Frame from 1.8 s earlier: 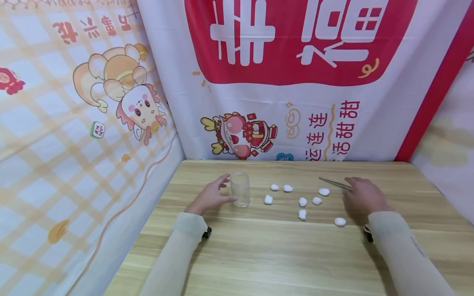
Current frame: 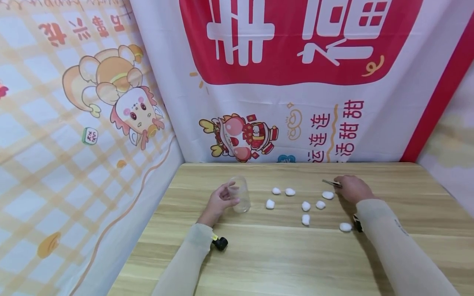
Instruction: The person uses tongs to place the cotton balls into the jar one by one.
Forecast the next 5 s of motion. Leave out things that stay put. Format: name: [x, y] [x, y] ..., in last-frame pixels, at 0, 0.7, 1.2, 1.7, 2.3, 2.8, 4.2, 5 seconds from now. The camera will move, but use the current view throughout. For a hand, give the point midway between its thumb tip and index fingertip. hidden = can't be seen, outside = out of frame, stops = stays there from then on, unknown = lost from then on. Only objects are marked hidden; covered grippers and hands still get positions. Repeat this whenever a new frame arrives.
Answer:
metal tweezers: [337, 185] [338, 187] [348, 187] [351, 183] [354, 182] [358, 180] [345, 180] [346, 182]
right hand: [331, 186] [333, 187] [339, 179] [344, 178] [351, 177] [356, 177] [343, 176] [345, 177]

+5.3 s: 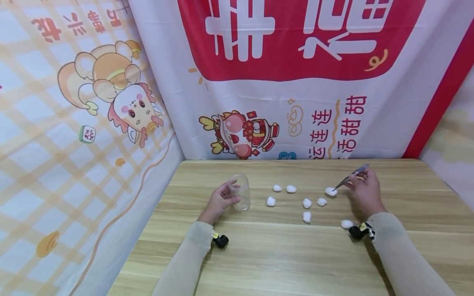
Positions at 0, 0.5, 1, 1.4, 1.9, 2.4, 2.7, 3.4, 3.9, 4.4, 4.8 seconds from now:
metal tweezers: [350, 177] [353, 175] [353, 171] [353, 168] [349, 166] [344, 163] [339, 162] [327, 162] [320, 162] [311, 161] [304, 160]
white cotton ball: [331, 192] [332, 189] [331, 185] [330, 182] [326, 180] [320, 177] [316, 177] [305, 177] [299, 176] [290, 175] [284, 175]
right hand: [349, 173] [352, 170] [353, 166] [353, 164] [349, 161] [342, 157] [337, 157] [325, 157] [318, 156] [310, 155] [303, 154]

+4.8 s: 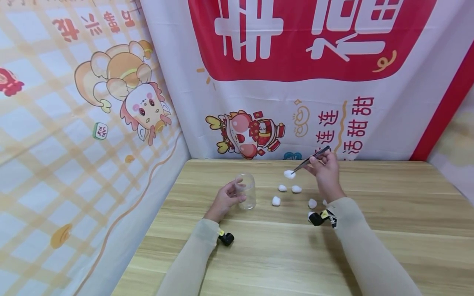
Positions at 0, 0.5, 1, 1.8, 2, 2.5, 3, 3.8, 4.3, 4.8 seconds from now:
metal tweezers: [310, 160] [303, 159] [295, 159] [282, 159] [280, 159] [274, 160] [269, 162] [267, 166] stops
white cotton ball: [290, 174] [282, 174] [275, 174] [262, 173] [260, 173] [253, 175] [249, 176] [247, 180] [247, 182] [248, 202]
right hand: [309, 154] [301, 154] [294, 154] [282, 154] [279, 155] [273, 155] [269, 157] [266, 161] stops

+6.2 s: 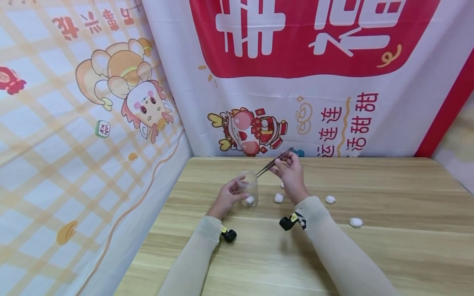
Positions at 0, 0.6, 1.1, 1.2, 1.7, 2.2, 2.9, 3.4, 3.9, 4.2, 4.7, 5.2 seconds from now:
metal tweezers: [275, 162] [283, 164] [293, 166] [294, 166] [301, 168] [309, 168] [324, 174] [333, 176] [341, 179] [344, 179] [348, 181] [349, 183]
right hand: [276, 156] [284, 159] [292, 161] [293, 162] [301, 161] [309, 162] [323, 168] [332, 170] [339, 173] [343, 173] [346, 176] [347, 178]

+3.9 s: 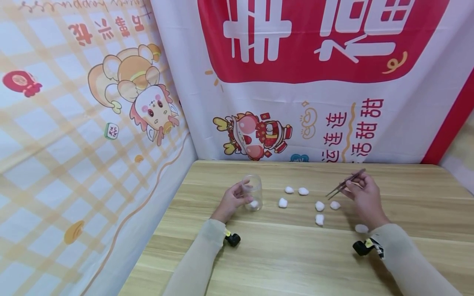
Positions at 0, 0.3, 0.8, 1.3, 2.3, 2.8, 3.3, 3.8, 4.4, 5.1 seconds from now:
metal tweezers: [346, 183] [349, 184] [353, 186] [354, 188] [352, 189] [354, 187] [355, 185] [354, 180] [348, 175] [338, 171]
white cotton ball: [335, 206] [335, 206] [335, 206] [335, 206] [335, 206] [336, 204] [337, 202] [334, 197] [328, 190] [317, 187]
right hand: [344, 178] [348, 178] [351, 181] [352, 183] [349, 185] [351, 183] [352, 181] [351, 176] [345, 170] [334, 167]

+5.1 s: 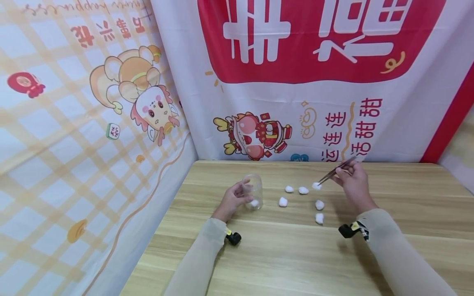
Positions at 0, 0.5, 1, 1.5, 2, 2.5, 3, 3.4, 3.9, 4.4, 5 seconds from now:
metal tweezers: [337, 170] [328, 166] [322, 164] [316, 160] [307, 157] [296, 157] [288, 158] [282, 158] [277, 161] [274, 164] [276, 165]
white cotton ball: [317, 186] [307, 182] [302, 179] [296, 176] [287, 173] [276, 173] [268, 174] [263, 174] [258, 176] [256, 180] [251, 199]
right hand: [334, 166] [325, 161] [319, 159] [314, 155] [305, 152] [294, 151] [286, 151] [280, 152] [275, 155] stops

